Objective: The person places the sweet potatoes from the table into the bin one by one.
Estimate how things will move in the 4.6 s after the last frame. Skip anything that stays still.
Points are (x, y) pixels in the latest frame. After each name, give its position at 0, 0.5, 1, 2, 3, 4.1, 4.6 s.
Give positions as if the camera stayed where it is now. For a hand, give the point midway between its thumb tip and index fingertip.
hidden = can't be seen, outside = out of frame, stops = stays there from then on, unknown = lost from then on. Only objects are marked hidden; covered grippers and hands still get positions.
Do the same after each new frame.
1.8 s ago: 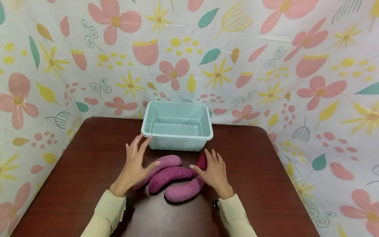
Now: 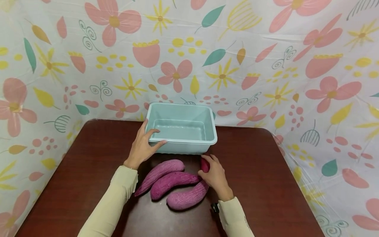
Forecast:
small dark red sweet potato: (204, 165) (196, 165) (199, 162) (196, 149) (186, 132) (181, 132) (175, 136)
right hand: (207, 163) (207, 163) (210, 161) (207, 150) (198, 132) (187, 130) (190, 139)

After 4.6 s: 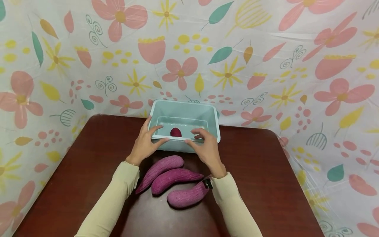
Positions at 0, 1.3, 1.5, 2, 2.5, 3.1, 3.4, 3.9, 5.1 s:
thick light purple sweet potato: (189, 197) (191, 195) (191, 195) (191, 196) (191, 197) (194, 191) (194, 186) (195, 165) (181, 127)
right hand: (193, 138) (186, 193) (185, 196) (188, 199) (188, 200) (189, 194) (190, 188) (190, 169) (180, 122)

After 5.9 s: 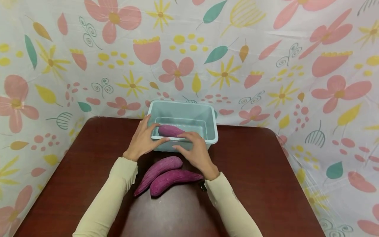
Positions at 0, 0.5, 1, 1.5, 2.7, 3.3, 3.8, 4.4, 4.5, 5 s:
long magenta sweet potato: (174, 176) (174, 176) (173, 175) (172, 175) (173, 160) (175, 144) (177, 126) (177, 116) (178, 124) (180, 126)
right hand: (181, 142) (182, 169) (183, 174) (184, 174) (186, 160) (189, 144) (191, 126) (191, 113) (191, 112) (186, 119)

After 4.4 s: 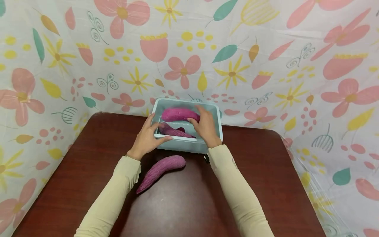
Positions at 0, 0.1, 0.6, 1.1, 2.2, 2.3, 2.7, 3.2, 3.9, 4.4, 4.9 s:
long magenta sweet potato: (182, 115) (183, 123) (187, 126) stops
slender light purple sweet potato: (159, 169) (159, 169) (159, 169) (159, 169) (159, 167) (159, 167) (159, 168) (161, 168) (161, 165) (165, 157) (171, 141)
right hand: (197, 112) (197, 111) (191, 118) (184, 131) (175, 161) (175, 162) (177, 162) (178, 162) (180, 157) (185, 150) (191, 136)

